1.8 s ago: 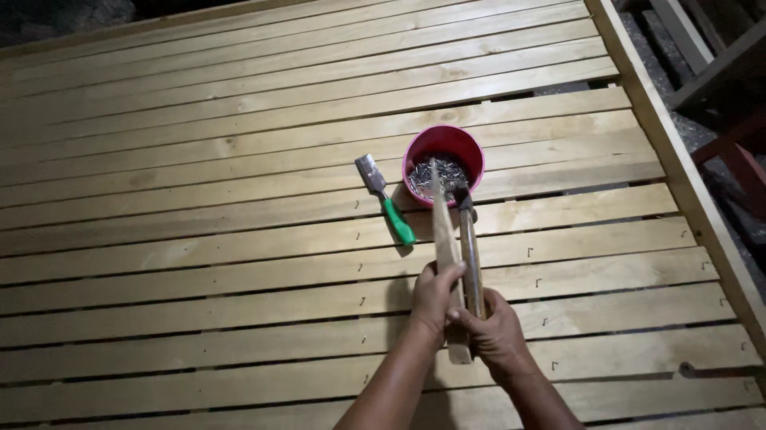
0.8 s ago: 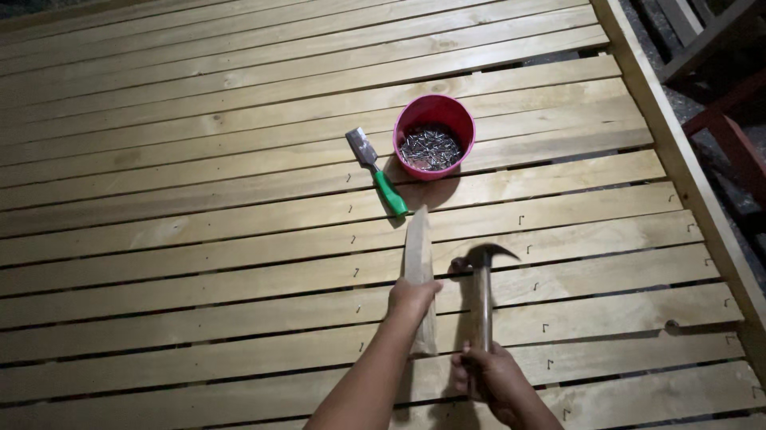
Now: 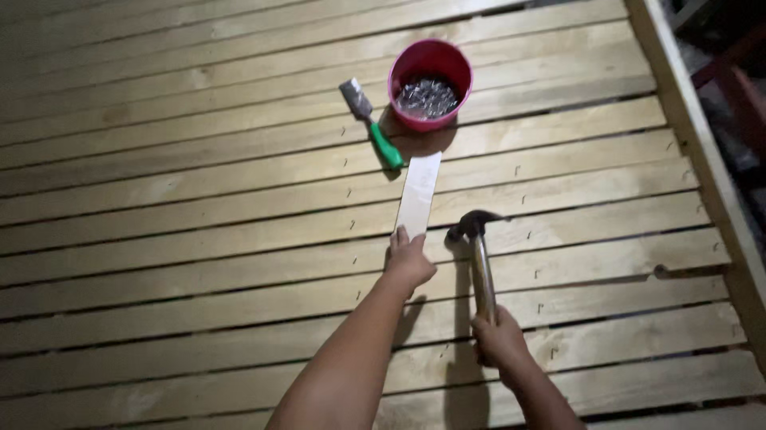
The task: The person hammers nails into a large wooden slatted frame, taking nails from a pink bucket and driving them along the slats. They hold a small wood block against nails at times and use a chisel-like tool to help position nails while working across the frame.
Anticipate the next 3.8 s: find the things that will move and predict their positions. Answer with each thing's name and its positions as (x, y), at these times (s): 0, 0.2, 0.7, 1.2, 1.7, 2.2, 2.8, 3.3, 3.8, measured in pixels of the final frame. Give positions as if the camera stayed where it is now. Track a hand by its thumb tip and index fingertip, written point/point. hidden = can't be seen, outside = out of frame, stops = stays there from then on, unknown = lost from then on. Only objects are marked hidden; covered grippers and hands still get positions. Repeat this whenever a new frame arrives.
tapered wooden wedge block: (412, 219) (414, 218) (415, 233) (434, 282) (436, 292) (467, 274) (602, 335) (581, 367) (464, 389)
claw hammer with wooden handle: (482, 277) (481, 279) (486, 298) (498, 354) (497, 356) (533, 376) (636, 418) (645, 423) (574, 389)
left hand: (429, 265)/(422, 234) (418, 267)/(419, 233) (424, 292)/(412, 248) (439, 356)/(428, 302) (437, 364)/(430, 305) (468, 312)/(457, 274) (587, 362)/(587, 334) (569, 380)/(570, 363) (460, 386)/(438, 390)
right hand: (474, 316)/(476, 315) (474, 322)/(481, 319) (482, 345)/(489, 346) (495, 401)/(507, 406) (482, 395)/(489, 408) (515, 393)/(515, 415) (598, 425)/outside outside (559, 418)/outside

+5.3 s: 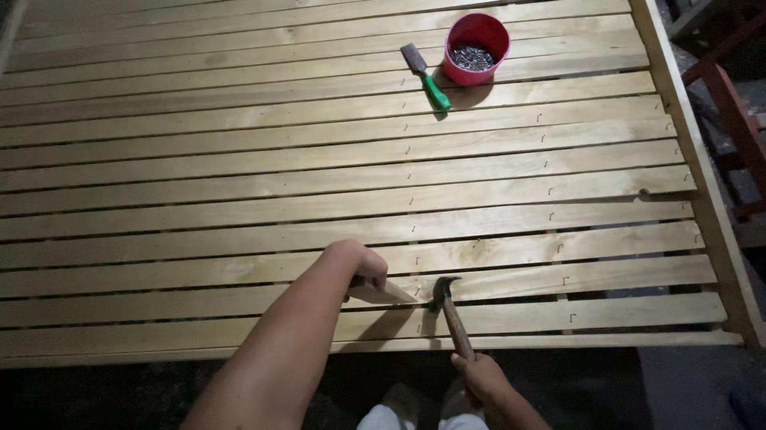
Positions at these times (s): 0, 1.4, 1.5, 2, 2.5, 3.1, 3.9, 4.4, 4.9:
tapered wooden wedge block: (378, 291) (458, 296) (458, 297) (367, 286) (376, 295) (376, 304) (397, 304) (396, 289) (396, 280)
claw hammer with wooden handle: (456, 328) (521, 324) (516, 323) (472, 329) (467, 329) (468, 331) (469, 333) (464, 346) (462, 281)
left hand: (383, 291)/(371, 287) (457, 306)/(444, 293) (459, 304)/(446, 297) (373, 286)/(358, 286) (375, 298)/(364, 299) (382, 315)/(369, 317) (413, 312)/(391, 302) (389, 293)/(388, 278) (398, 282)/(391, 270)
right hand: (456, 358)/(462, 373) (512, 348)/(516, 371) (510, 349)/(518, 371) (475, 359)/(485, 373) (469, 361)/(478, 373) (465, 362)/(473, 375) (472, 369)/(485, 373) (478, 386)/(485, 379) (442, 335)/(458, 331)

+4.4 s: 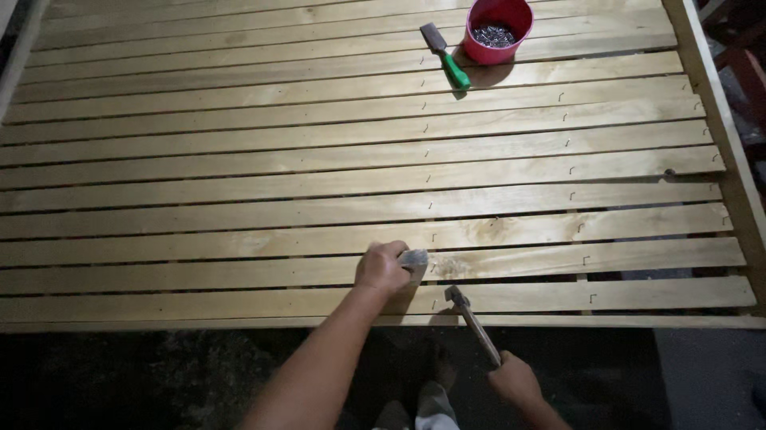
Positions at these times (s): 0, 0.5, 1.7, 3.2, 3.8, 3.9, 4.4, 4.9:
tapered wooden wedge block: (412, 265) (412, 257) (413, 271) (413, 281) (434, 282) (435, 278) (423, 273) (425, 267)
claw hammer with wooden handle: (476, 331) (480, 256) (467, 303) (464, 310) (479, 302) (486, 294) (472, 309) (500, 325)
left hand: (405, 269)/(404, 254) (414, 259)/(407, 247) (430, 285)/(417, 264) (422, 294)/(414, 269) (423, 288)/(427, 271) (422, 285)/(426, 268) (420, 284)/(417, 270) (418, 280)/(415, 267)
right hand: (491, 371)/(498, 365) (459, 310)/(475, 308) (480, 362)/(481, 338) (477, 360)/(477, 337) (481, 357)/(486, 343) (485, 350)/(494, 340) (474, 364)/(480, 342) (480, 372)/(482, 360)

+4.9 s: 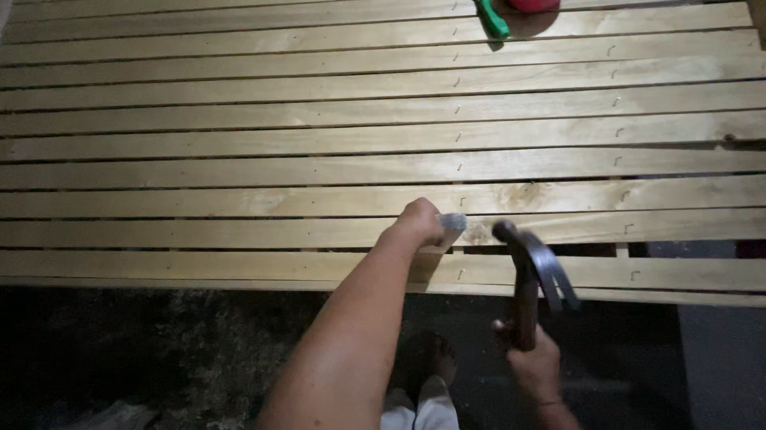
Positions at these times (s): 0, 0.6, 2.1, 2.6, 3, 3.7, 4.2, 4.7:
claw hammer with wooden handle: (527, 293) (491, 310) (482, 296) (492, 293) (540, 283) (493, 286) (495, 292) (498, 296)
right hand: (504, 339)/(506, 328) (481, 343)/(491, 343) (486, 339)/(492, 324) (491, 335)/(498, 324) (502, 313)/(509, 309) (498, 330)/(502, 318) (506, 335)/(509, 316) (510, 336)/(513, 317)

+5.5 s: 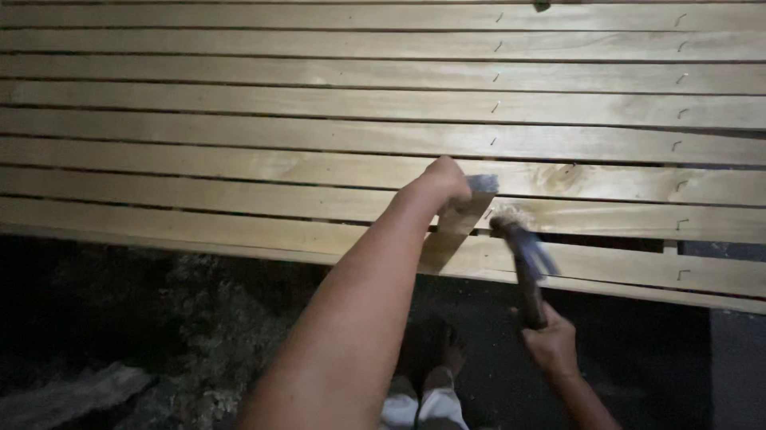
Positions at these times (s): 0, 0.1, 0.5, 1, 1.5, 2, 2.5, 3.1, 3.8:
tapered wooden wedge block: (473, 201) (475, 201) (476, 204) (506, 199) (500, 175) (483, 175) (488, 177) stops
claw hammer with wooden handle: (527, 277) (556, 287) (518, 301) (522, 301) (523, 296) (553, 241) (567, 224) (536, 229) (587, 224)
left hand: (464, 203)/(455, 199) (466, 212)/(453, 202) (467, 217)/(461, 202) (503, 203)/(489, 198) (489, 186)/(491, 172) (486, 184)/(477, 166) (490, 187)/(484, 164) stops
right hand: (521, 326)/(523, 314) (517, 318)/(524, 315) (510, 345)/(520, 339) (508, 342)/(521, 345) (504, 338)/(514, 344) (528, 298)/(533, 292) (524, 280)/(535, 286) (524, 289)/(531, 274) (530, 272)/(539, 277)

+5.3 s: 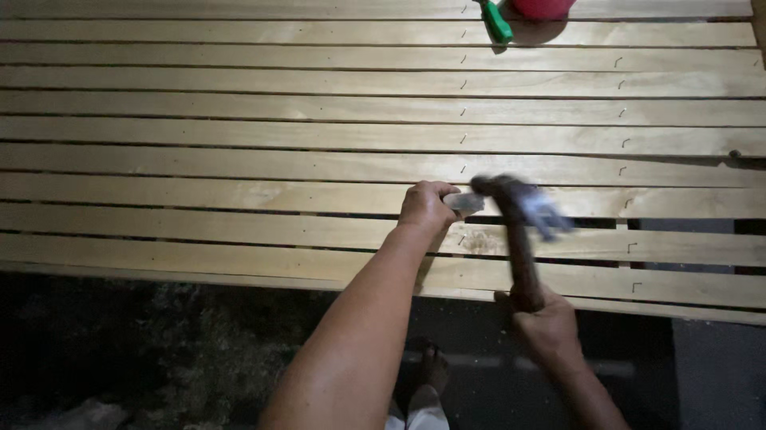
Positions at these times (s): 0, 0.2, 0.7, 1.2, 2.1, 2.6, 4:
tapered wooden wedge block: (461, 208) (463, 207) (463, 206) (462, 204) (465, 203) (464, 202) (444, 207)
claw hammer with wooden handle: (521, 247) (541, 245) (535, 235) (524, 261) (571, 222) (556, 241) (491, 274)
left hand: (461, 211)/(457, 192) (464, 214)/(459, 194) (459, 209)/(458, 188) (460, 207)/(456, 188) (466, 209)/(457, 190) (464, 212)/(457, 189) (438, 205)/(439, 190)
right hand: (508, 308)/(513, 293) (502, 292)/(514, 294) (499, 286)/(512, 292) (506, 313)/(512, 306) (513, 268)/(521, 280) (506, 280)/(514, 287) (495, 316)/(499, 316)

